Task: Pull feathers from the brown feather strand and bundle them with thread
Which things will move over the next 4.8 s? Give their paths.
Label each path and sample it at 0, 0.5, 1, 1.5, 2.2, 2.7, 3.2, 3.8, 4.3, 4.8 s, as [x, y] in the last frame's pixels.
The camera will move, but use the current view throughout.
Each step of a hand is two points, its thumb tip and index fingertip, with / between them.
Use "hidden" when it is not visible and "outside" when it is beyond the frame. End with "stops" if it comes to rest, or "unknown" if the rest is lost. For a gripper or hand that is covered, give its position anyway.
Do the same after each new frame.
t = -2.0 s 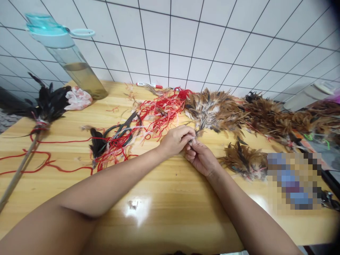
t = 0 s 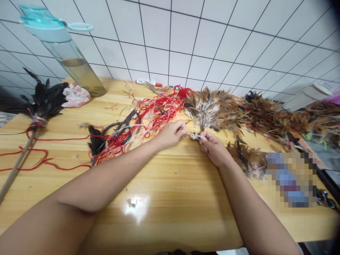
small tied bundle of brown feathers: [196, 137] [194, 137] [196, 136] [198, 134] [201, 136] [199, 131] [230, 133] [253, 162] [249, 162] [249, 162]
thin tan thread: hidden hidden hidden hidden hidden hidden [193, 125] [189, 126] [190, 125] [186, 126]
left hand: [186, 132]/[185, 133] [192, 130]/[186, 131] [194, 130]/[189, 133] [197, 131]/[189, 134] [202, 136]/[195, 142] [197, 136]/[191, 133] [195, 135]/[194, 132] [191, 139]/[191, 137] [191, 141]/[191, 138] [186, 136]/[190, 133]
right hand: [200, 137]/[202, 139] [189, 146]/[191, 144] [195, 138]/[197, 148] [202, 134]/[203, 144] [198, 142]/[195, 150] [194, 138]/[197, 143] [222, 145]/[223, 151] [263, 174]/[263, 176] [294, 170]/[296, 177] unknown

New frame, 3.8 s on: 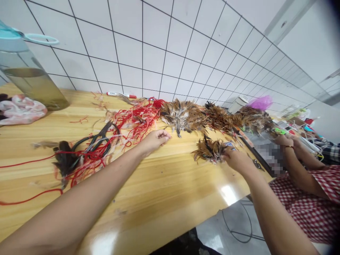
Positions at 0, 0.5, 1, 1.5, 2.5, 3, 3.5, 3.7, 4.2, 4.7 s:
left hand: [171, 139]/[170, 138] [171, 141]/[171, 139] [166, 138]/[169, 136] [155, 128]/[158, 128] [161, 128]/[161, 129] [169, 127]/[167, 127] [162, 133]/[162, 133] [160, 134]/[161, 135] [168, 124]/[169, 122] [174, 126]/[172, 129]
right hand: [223, 156]/[223, 158] [236, 148]/[239, 152] unknown

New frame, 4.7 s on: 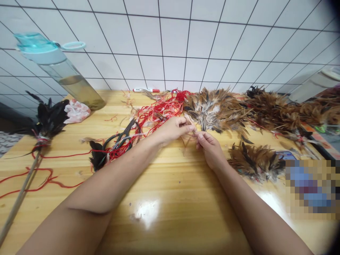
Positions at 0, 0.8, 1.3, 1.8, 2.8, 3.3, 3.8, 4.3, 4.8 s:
thin tan thread: [191, 137] [192, 140] [190, 139] [192, 139] [196, 137] [192, 139] [194, 138] [197, 134] [197, 136]
left hand: [197, 129]/[195, 131] [180, 142]/[187, 144] [184, 136]/[186, 137] [189, 138]/[188, 139] [198, 134]/[196, 136] [184, 142]/[183, 143] [183, 141]/[183, 144] [197, 134]/[195, 134] [202, 137]/[198, 137]
right hand: [197, 134]/[194, 138] [201, 132]/[198, 137] [197, 136]/[192, 140] [191, 140]/[192, 147] [194, 137]/[195, 143] [203, 131]/[201, 136] [203, 132]/[200, 136] [197, 136]/[196, 142] [195, 138]/[196, 144]

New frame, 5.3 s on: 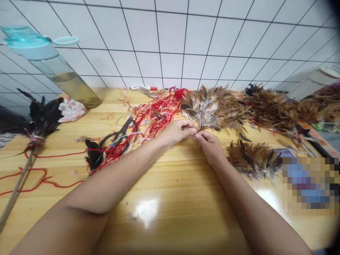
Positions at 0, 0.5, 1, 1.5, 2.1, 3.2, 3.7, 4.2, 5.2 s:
small bunch of brown feathers: hidden [203, 128] [204, 126] [206, 125] [206, 126] [212, 126] [212, 126] [210, 126] [207, 126]
left hand: [197, 131]/[195, 131] [192, 128]/[189, 131] [194, 124]/[193, 127] [202, 128]/[203, 125] [204, 128]/[201, 126] [199, 126]/[202, 125] [196, 134]/[195, 134] [191, 128]/[191, 129] [207, 130]/[201, 128]
right hand: [195, 134]/[195, 138] [209, 126]/[207, 132] [207, 128]/[202, 132] [203, 130]/[200, 133] [202, 130]/[200, 135] [210, 126]/[210, 133] [211, 127]/[209, 132] [209, 128]/[207, 133] [203, 131]/[203, 136]

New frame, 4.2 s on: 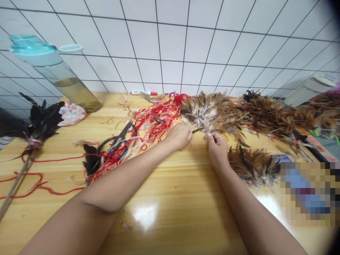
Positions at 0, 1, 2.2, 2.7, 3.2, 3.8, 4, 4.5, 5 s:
small bunch of brown feathers: [209, 131] [205, 131] [202, 132] [204, 132] [205, 130] [222, 126] [221, 126] [212, 128] [210, 128]
left hand: [189, 133]/[190, 134] [206, 135]/[199, 134] [203, 134]/[195, 136] [205, 137]/[200, 137] [203, 132]/[199, 131] [199, 119]/[201, 120] [198, 119]/[199, 120] [199, 130]/[200, 133] [200, 123]/[203, 122]
right hand: [208, 133]/[205, 138] [201, 136]/[202, 141] [197, 139]/[198, 142] [197, 138]/[197, 143] [202, 136]/[200, 141] [218, 128]/[213, 133] [217, 128]/[212, 133] [207, 132]/[203, 136] [204, 133]/[202, 138]

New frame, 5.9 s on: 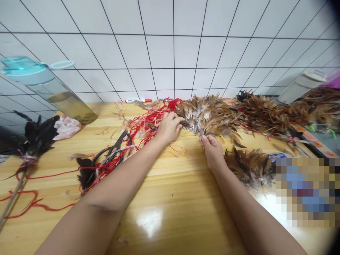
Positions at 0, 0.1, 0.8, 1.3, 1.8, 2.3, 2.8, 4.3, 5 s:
small bunch of brown feathers: [208, 131] [207, 131] [207, 131] [203, 132] [202, 135] [207, 131] [206, 130] [202, 133] [208, 131]
left hand: [181, 124]/[185, 120] [184, 126]/[187, 121] [186, 132]/[189, 133] [189, 131]/[191, 134] [195, 133]/[195, 135] [178, 123]/[182, 124] [178, 122]/[183, 122] [194, 137]/[194, 139] [191, 138]/[190, 140]
right hand: [202, 135]/[200, 141] [201, 135]/[200, 141] [203, 135]/[201, 141] [197, 138]/[195, 142] [192, 141]/[195, 144] [200, 134]/[201, 139] [199, 135]/[199, 140] [194, 140]/[197, 143] [201, 134]/[203, 140]

